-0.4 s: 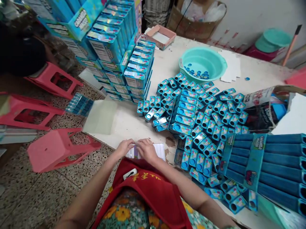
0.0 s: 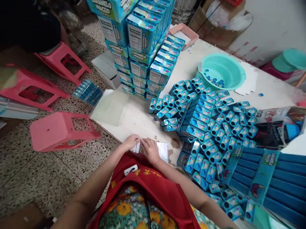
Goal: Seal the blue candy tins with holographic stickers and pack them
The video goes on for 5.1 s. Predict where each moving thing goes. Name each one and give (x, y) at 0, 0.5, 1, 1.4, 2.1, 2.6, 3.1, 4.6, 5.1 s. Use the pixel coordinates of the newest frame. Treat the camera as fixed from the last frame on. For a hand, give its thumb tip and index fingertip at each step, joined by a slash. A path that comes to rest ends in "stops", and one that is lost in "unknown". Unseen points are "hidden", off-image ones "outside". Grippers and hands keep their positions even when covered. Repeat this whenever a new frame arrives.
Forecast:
holographic sticker sheet: (151, 150) (151, 150) (151, 150) (151, 150) (151, 150) (147, 150) (139, 169) (154, 152) (155, 151)
holographic sticker: hidden hidden (179, 136) (195, 129) (192, 130) stops
left hand: (140, 140)/(140, 143) (140, 138)/(141, 141) (182, 135)/(182, 137) (193, 126)/(193, 124) (169, 135)/(167, 128) (145, 145)/(145, 139) (148, 171)/(147, 170) (167, 150)/(163, 153) (166, 149)/(164, 151)
right hand: (143, 146)/(140, 141) (144, 148)/(144, 150) (190, 137)/(189, 138) (202, 129)/(200, 131) (208, 144)/(210, 141) (161, 162)/(161, 159) (154, 176)/(160, 168) (170, 159)/(169, 149) (170, 161)/(168, 158)

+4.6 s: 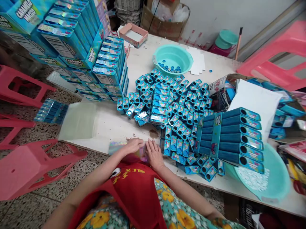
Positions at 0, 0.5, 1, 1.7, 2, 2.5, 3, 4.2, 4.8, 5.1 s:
holographic sticker: hidden hidden (156, 133) (158, 110) stops
holographic sticker: hidden hidden hidden hidden hidden hidden hidden (153, 137) (158, 101) (159, 102)
left hand: (144, 144)/(142, 148) (143, 143)/(143, 146) (154, 133)/(153, 137) (149, 111)/(150, 110) (144, 138)/(143, 138) (142, 141)/(142, 145) (142, 140)/(143, 144) (151, 139)/(152, 140) (153, 98)/(155, 99) (151, 102)/(153, 101)
right hand: (149, 152)/(146, 142) (148, 153)/(147, 151) (159, 131)/(161, 134) (164, 108)/(169, 107) (155, 136)/(155, 131) (147, 150)/(144, 146) (145, 152)/(144, 149) (153, 137)/(156, 141) (161, 101)/(165, 105) (164, 101)/(167, 101)

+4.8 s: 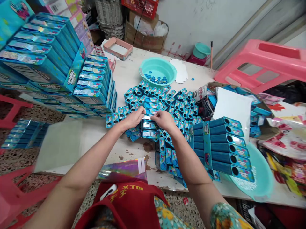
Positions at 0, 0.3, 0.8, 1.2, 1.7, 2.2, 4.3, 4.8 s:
holographic sticker: hidden hidden hidden hidden (143, 136) (148, 110) stops
left hand: (144, 115)/(145, 115) (142, 118)/(143, 116) (132, 161)/(132, 162) (131, 159)/(131, 163) (141, 138)/(140, 143) (143, 113)/(145, 109) (143, 106)/(145, 103) (131, 140)/(131, 140)
right hand: (152, 117)/(156, 120) (154, 116)/(157, 116) (138, 161)/(136, 157) (137, 171)/(136, 170) (148, 135)/(149, 137) (152, 110)/(154, 109) (153, 104)/(155, 105) (151, 130)/(151, 125)

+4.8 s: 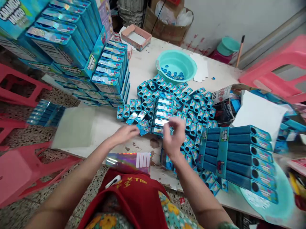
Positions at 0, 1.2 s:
left hand: (140, 134)/(140, 133) (131, 152)/(132, 154)
right hand: (165, 126)/(166, 121) (137, 161)/(136, 162)

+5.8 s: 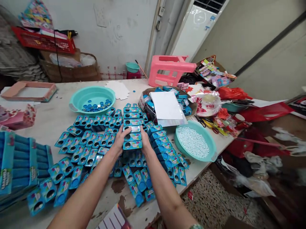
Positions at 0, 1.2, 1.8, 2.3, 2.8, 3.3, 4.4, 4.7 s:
display tray of blue candy tins: (162, 148) (136, 159) (96, 162) stops
holographic sticker: hidden hidden hidden hidden hidden outside (92, 192) (92, 192)
left hand: (132, 128)/(130, 124) (118, 180)/(112, 155) outside/(82, 221) outside outside outside outside outside

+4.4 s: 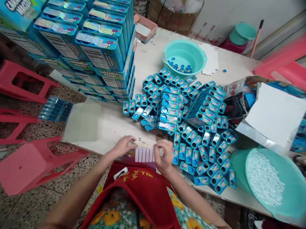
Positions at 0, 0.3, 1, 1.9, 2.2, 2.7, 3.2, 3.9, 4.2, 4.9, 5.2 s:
holographic sticker: hidden hidden (147, 142) (168, 118) (168, 118) (168, 118) (168, 118) (168, 118) (168, 118) (168, 118) hidden
holographic sticker: hidden hidden hidden hidden hidden hidden hidden hidden hidden (135, 146) (162, 112)
left hand: (137, 144)/(136, 143) (130, 148)/(130, 153) (145, 142)/(144, 148) (138, 140)/(138, 136) (126, 148)/(126, 152) (127, 144)/(130, 143) (160, 110)/(161, 109) (145, 120)/(144, 118) (122, 148)/(122, 153) (133, 144)/(135, 142) (157, 111)/(159, 109)
right hand: (156, 145)/(157, 143) (133, 153)/(131, 146) (151, 142)/(151, 143) (177, 123)/(182, 120) (128, 154)/(126, 147) (132, 155)/(133, 156) (170, 112)/(170, 113) (180, 113)/(182, 111) (127, 151)/(124, 145) (137, 147)/(140, 149) (168, 112)/(167, 114)

